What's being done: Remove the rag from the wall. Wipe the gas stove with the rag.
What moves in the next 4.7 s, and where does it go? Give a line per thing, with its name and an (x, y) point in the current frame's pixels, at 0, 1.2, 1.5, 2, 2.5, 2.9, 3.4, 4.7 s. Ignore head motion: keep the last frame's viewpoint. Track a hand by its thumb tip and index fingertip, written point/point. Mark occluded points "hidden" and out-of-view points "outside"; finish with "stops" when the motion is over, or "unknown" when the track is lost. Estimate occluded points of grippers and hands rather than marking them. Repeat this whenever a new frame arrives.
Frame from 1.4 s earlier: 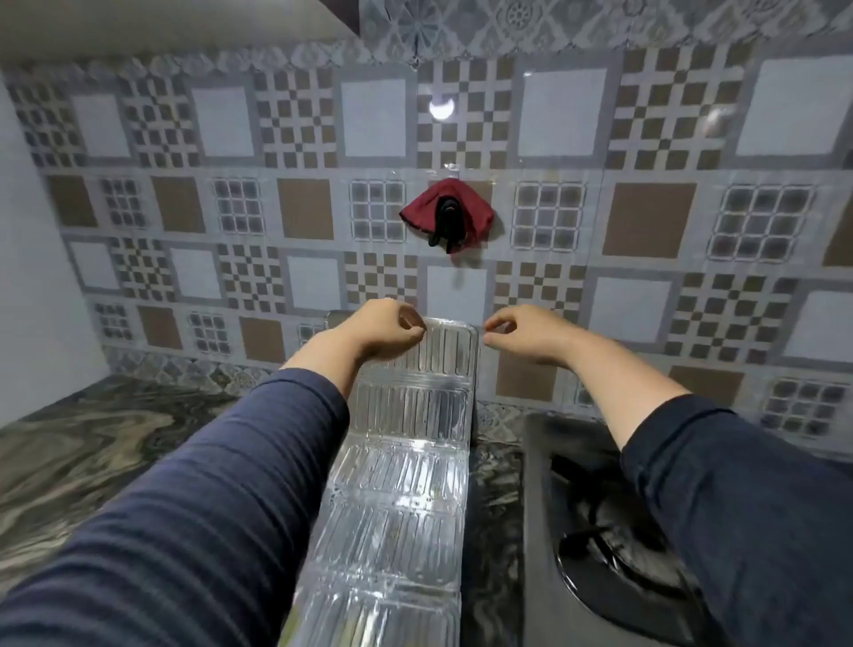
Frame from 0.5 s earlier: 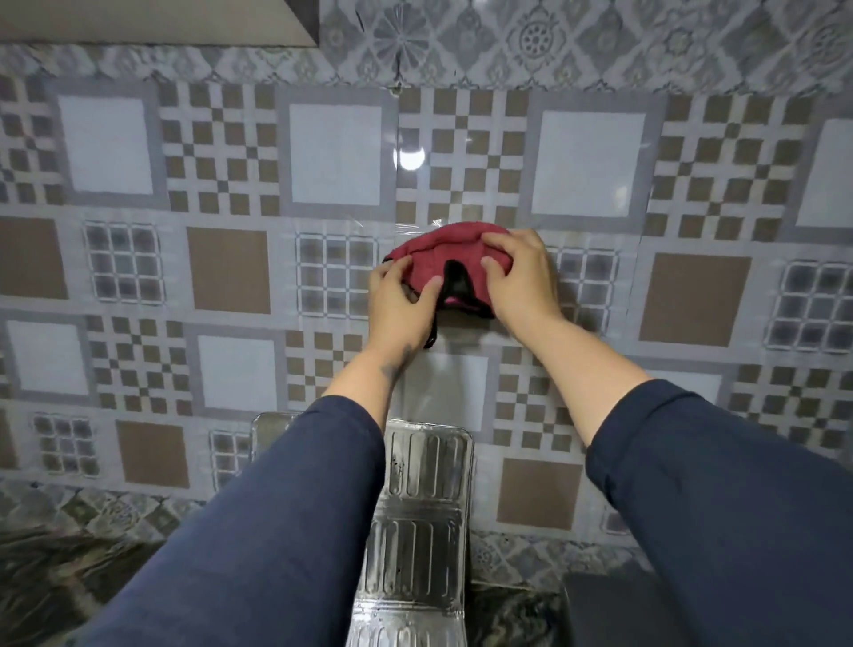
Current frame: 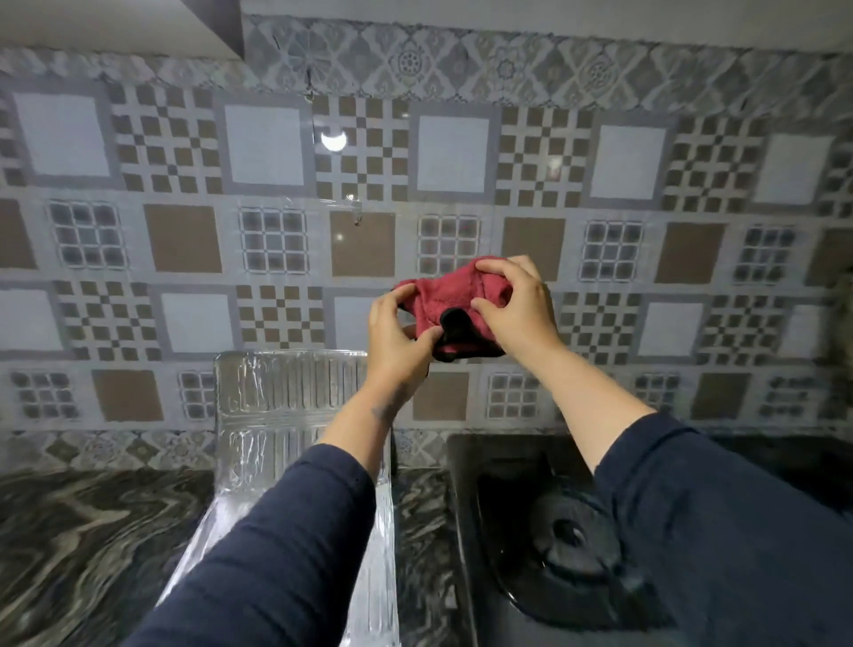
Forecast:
red rag with black trim: (457, 307) outside outside outside outside outside outside outside
left hand: (437, 330)/(418, 289) (511, 601)/(505, 583) (587, 615)/(586, 585) (704, 623)/(709, 598) (750, 607)/(756, 588) (842, 610)/(839, 596) outside (810, 553)/(804, 539)
right hand: (473, 300)/(475, 265) outside outside outside/(773, 622) (794, 640)/(768, 583) outside/(852, 614) outside outside

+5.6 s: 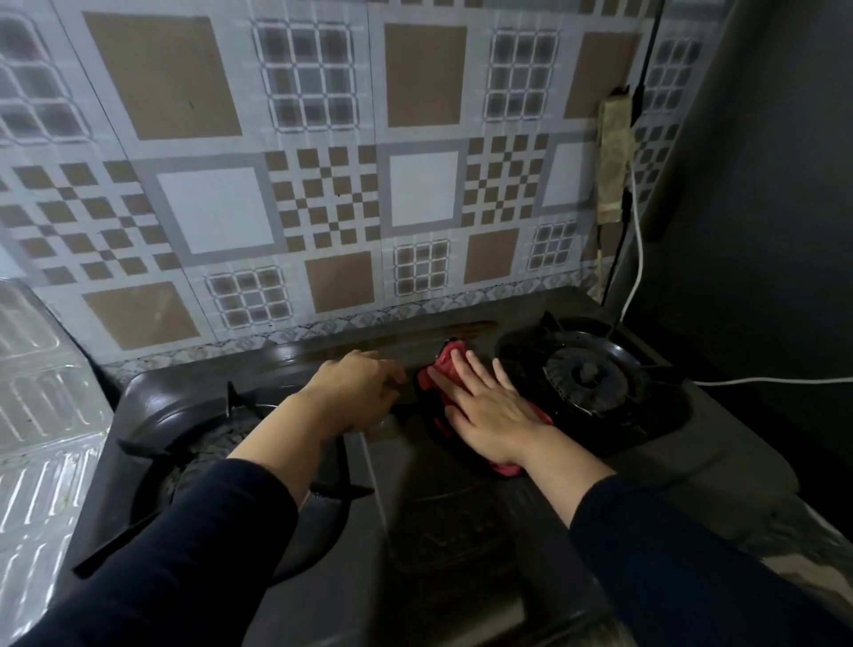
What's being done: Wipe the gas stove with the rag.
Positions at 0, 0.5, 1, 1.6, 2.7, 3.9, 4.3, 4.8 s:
red rag with black trim: (477, 406) (463, 346) (520, 305) (451, 337) (376, 394) (166, 374) (312, 363) (378, 413)
left hand: (397, 388)/(407, 374) (389, 351)/(401, 339) (389, 331)/(400, 321) (371, 348)/(382, 338) (264, 431)/(217, 377) (198, 431)/(143, 389) (213, 429)/(154, 392) (207, 431)/(180, 404)
right hand: (445, 405)/(432, 365) (428, 329)/(458, 309) (490, 292)/(539, 287) (408, 324)/(428, 309) (341, 395)/(330, 362) (161, 401)/(141, 378) (291, 367)/(282, 347) (358, 411)/(357, 378)

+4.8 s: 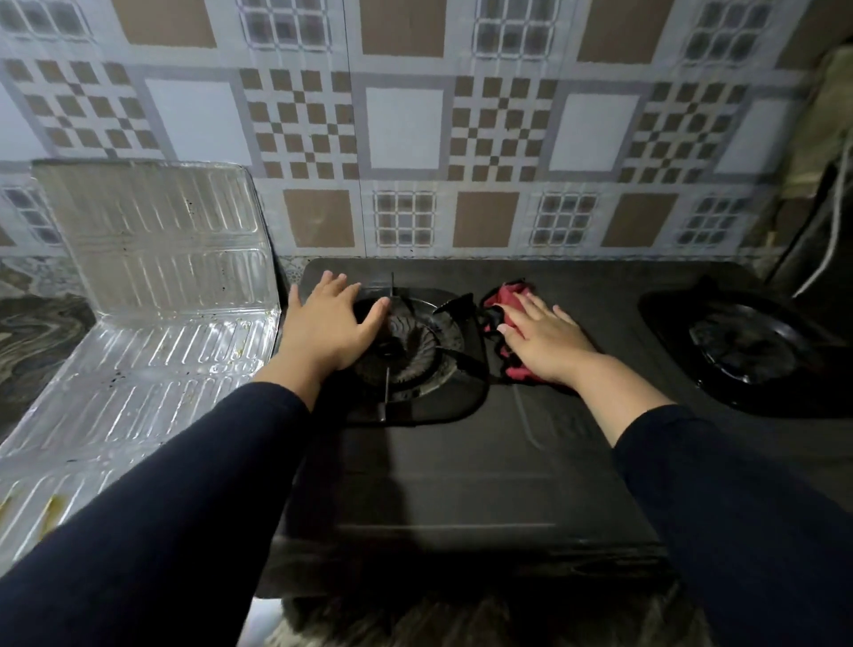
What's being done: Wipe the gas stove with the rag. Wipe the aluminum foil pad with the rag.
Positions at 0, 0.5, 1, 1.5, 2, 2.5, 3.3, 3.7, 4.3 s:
red rag with black trim: (517, 331) (497, 492) (275, 501) (103, 599) (92, 566) (129, 504) (30, 493) (0, 568) (59, 471)
ribbed folding aluminum foil pad: (153, 374) (153, 374) (153, 374) (153, 374) (191, 397) (199, 387) (205, 385) (233, 404) (226, 418)
left hand: (382, 300)/(356, 282) (331, 400)/(335, 362) (106, 633)/(85, 574) outside outside outside outside outside outside
right hand: (502, 322)/(501, 298) (439, 508)/(446, 442) (202, 565)/(207, 506) outside/(32, 624) (39, 629)/(32, 586) (78, 532)/(86, 498) outside outside (22, 501)/(22, 478)

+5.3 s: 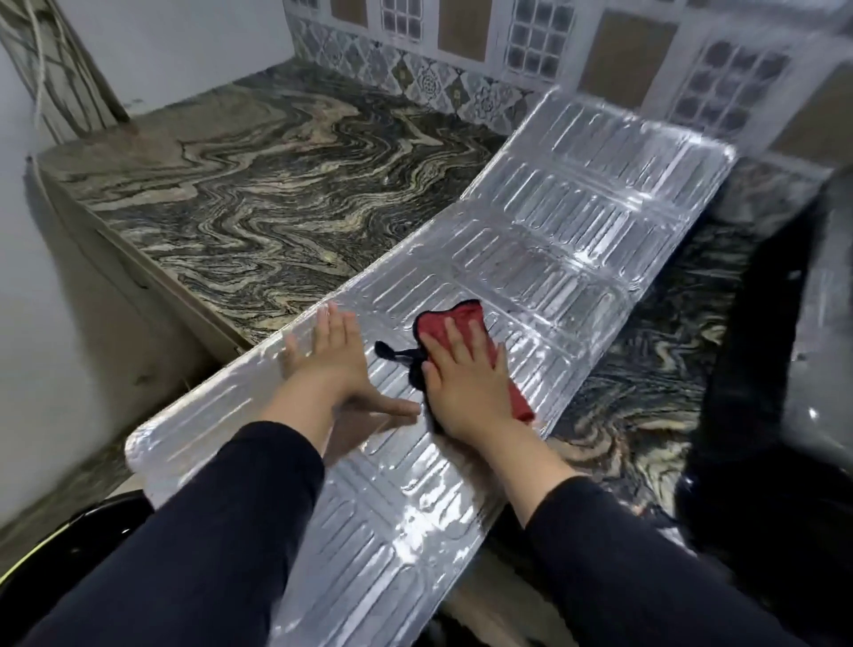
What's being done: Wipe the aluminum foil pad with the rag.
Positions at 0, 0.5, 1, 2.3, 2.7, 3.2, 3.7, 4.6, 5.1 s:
red rag with black trim: (462, 351) (530, 299) (546, 312) (454, 260) (502, 218) (481, 259) (530, 312) (624, 254) (538, 326)
ribbed folding aluminum foil pad: (460, 334) (434, 337) (417, 350) (419, 375) (432, 372) (426, 387) (433, 396) (443, 384) (437, 392)
left hand: (423, 414)/(345, 310) (406, 422)/(335, 320) (409, 377)/(328, 294) (430, 362)/(369, 276) (434, 360)/(369, 277) (434, 359)/(367, 276) (467, 361)/(428, 255) (471, 368)/(438, 269) (477, 359)/(459, 266)
right hand: (425, 357)/(426, 327) (507, 311)/(500, 289) (511, 312)/(517, 288) (423, 277)/(417, 257) (478, 234)/(472, 219) (448, 280)/(440, 261) (494, 334)/(485, 308) (593, 253)/(595, 238) (539, 320)/(549, 283)

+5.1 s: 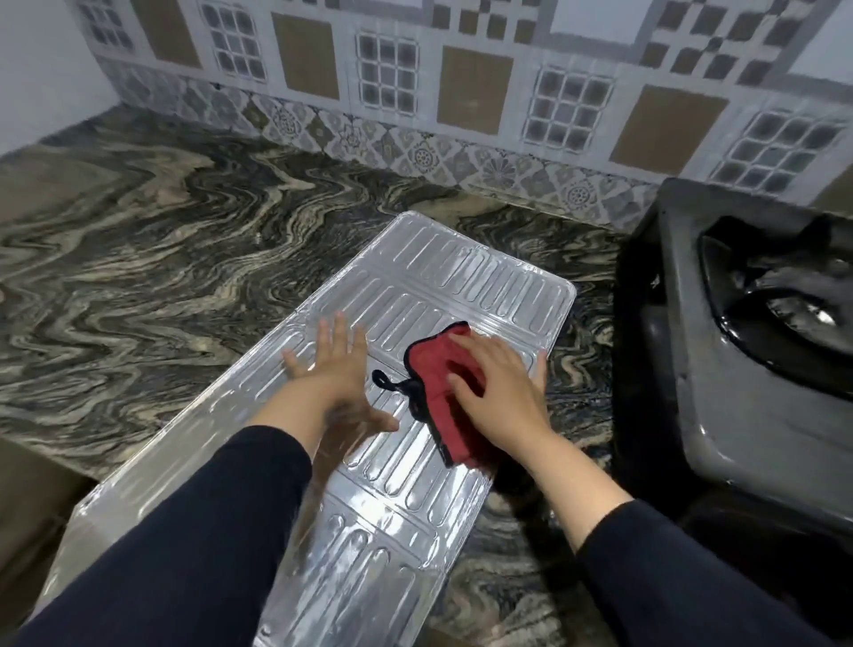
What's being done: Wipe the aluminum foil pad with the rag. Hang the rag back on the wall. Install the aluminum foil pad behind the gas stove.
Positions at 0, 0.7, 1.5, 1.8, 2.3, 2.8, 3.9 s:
red rag with black trim: (450, 390) (500, 341) outside outside outside outside outside
ribbed folding aluminum foil pad: (360, 487) (401, 441) (401, 441) (401, 441) (401, 441) (401, 441) (308, 482)
left hand: (398, 424)/(358, 324) (500, 318)/(493, 304) outside outside outside (407, 91)/(410, 86) (138, 489)/(96, 434)
right hand: (451, 370)/(453, 328) (529, 302)/(504, 306) outside outside outside (456, 105)/(450, 89) (187, 439)/(154, 406)

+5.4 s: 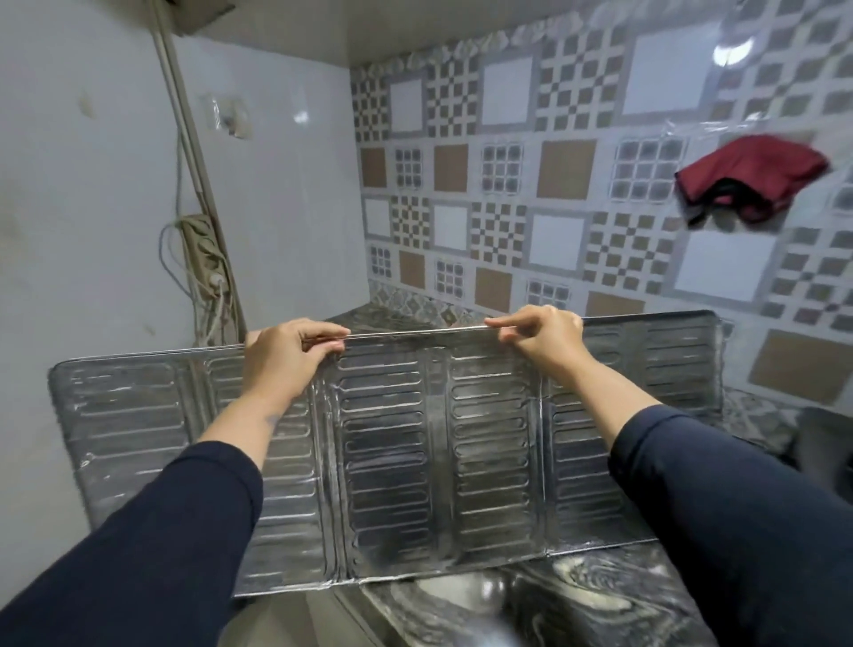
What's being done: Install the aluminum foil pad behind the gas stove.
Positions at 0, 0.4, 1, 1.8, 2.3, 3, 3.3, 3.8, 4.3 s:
ribbed folding aluminum foil pad: (433, 454) (511, 318) (797, 255) outside outside outside outside outside outside
left hand: (346, 335)/(352, 328) (427, 226)/(434, 209) (717, 156)/(716, 152) outside outside outside outside outside outside/(852, 292)
right hand: (495, 333)/(486, 322) (588, 231)/(571, 217) outside outside outside outside outside outside outside

